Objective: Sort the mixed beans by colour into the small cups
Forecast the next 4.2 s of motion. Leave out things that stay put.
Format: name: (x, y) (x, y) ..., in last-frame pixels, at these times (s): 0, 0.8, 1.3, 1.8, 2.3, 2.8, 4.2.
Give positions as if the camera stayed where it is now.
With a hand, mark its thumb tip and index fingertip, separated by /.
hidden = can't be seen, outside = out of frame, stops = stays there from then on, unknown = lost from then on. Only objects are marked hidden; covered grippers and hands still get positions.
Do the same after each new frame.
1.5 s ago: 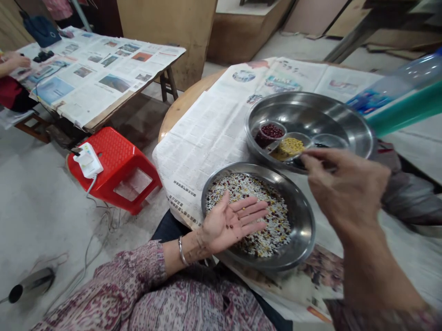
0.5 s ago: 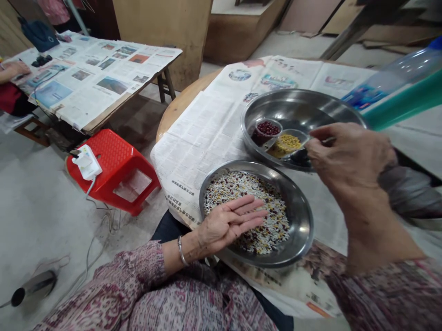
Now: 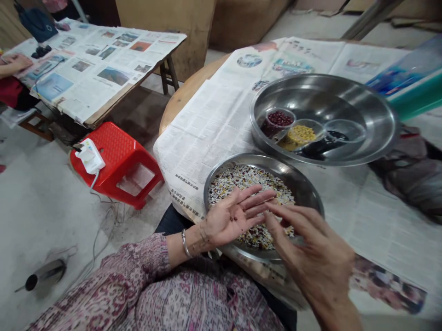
left hand: (240, 188)/(264, 186) (232, 183)/(266, 187) (230, 183)/(263, 187) (232, 180)/(267, 187) (230, 182)/(268, 188) (231, 180)/(265, 190) (284, 224)/(293, 233)
right hand: (265, 216)/(264, 205) (239, 227)/(236, 226) (241, 235)/(222, 215) (237, 218)/(227, 214) (246, 211)/(240, 212) (238, 216)/(229, 211) (281, 221)/(276, 213)

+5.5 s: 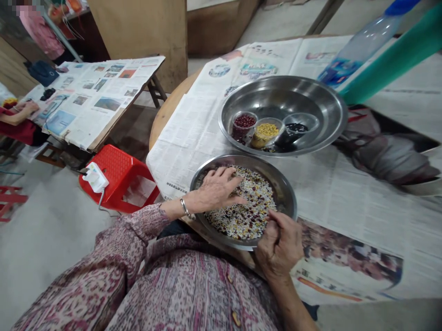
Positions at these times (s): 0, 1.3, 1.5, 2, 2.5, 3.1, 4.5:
left hand: (247, 199)/(246, 183) (242, 219)/(246, 221) (252, 196)/(261, 198) (250, 225)/(261, 218) (222, 184)/(223, 176) (217, 223)/(217, 222) (236, 205)/(245, 208)

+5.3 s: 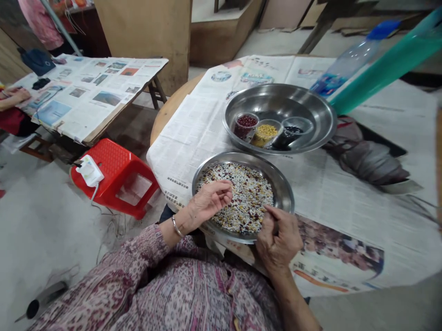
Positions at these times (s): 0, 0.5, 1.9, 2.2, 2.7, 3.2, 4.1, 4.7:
left hand: (233, 186)/(229, 185) (243, 190)/(235, 190) (223, 192)/(233, 185) (222, 192)/(231, 185) (223, 193)/(233, 187) stops
right hand: (267, 217)/(263, 206) (264, 214)/(261, 206) (242, 200)/(241, 199) (240, 200)/(238, 198) (245, 202)/(246, 204) (238, 198)/(240, 201) (245, 200)/(245, 201) (248, 200)/(249, 202)

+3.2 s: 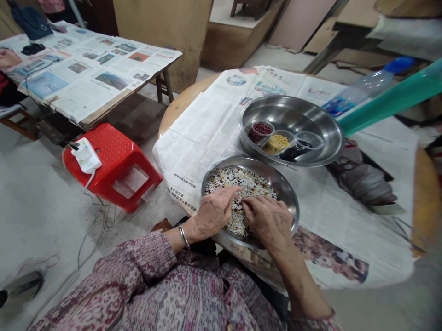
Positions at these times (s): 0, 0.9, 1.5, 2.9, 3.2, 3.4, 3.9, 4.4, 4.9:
left hand: (233, 197)/(245, 190) (231, 197)/(243, 192) (235, 198)/(244, 194) (240, 204)/(243, 203) (239, 204)/(244, 203) (240, 204)/(245, 203) (235, 199)/(242, 200) (231, 200)/(242, 199) (231, 200)/(242, 199)
right hand: (244, 202)/(244, 205) (250, 204)/(249, 206) (254, 205)/(254, 207) (243, 190)/(237, 190) (245, 190)/(241, 189) (243, 190)/(240, 191) (247, 191)/(246, 194) (241, 187)/(236, 188) (244, 187)/(241, 189)

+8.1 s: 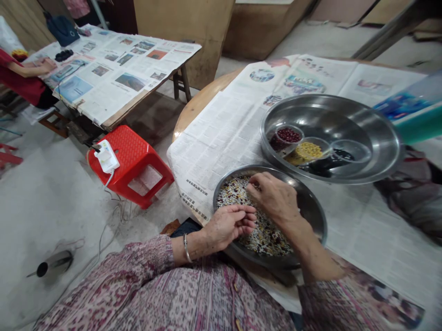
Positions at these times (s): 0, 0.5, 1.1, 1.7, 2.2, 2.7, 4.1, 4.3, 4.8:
left hand: (245, 213)/(255, 212) (245, 210)/(253, 212) (248, 208)/(253, 211) (251, 214)/(254, 214) (248, 211)/(253, 213) (255, 217)/(256, 219) (299, 103)/(317, 114) (319, 106)/(322, 121) (252, 201)/(260, 190)
right hand: (251, 183)/(250, 184) (249, 190)/(246, 190) (256, 195)/(256, 198) (238, 190)/(234, 190) (251, 192)/(253, 195) (243, 198)/(237, 196) (276, 230)/(270, 222) stops

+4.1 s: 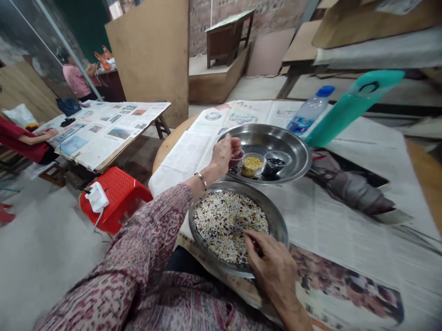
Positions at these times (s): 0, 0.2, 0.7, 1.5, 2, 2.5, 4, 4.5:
left hand: (229, 136)/(241, 142) (244, 136)/(250, 145) (221, 215)/(225, 204) (221, 237)/(227, 233) (218, 230)/(226, 232) (219, 230)/(224, 238) (226, 226)/(233, 226) (221, 220)/(221, 223)
right hand: (247, 239)/(243, 233) (248, 239)/(244, 233) (246, 237)/(245, 235) (235, 238)/(234, 237) (238, 238)/(238, 240) (245, 236)/(241, 233) (240, 234)/(239, 231) (236, 216)/(233, 213)

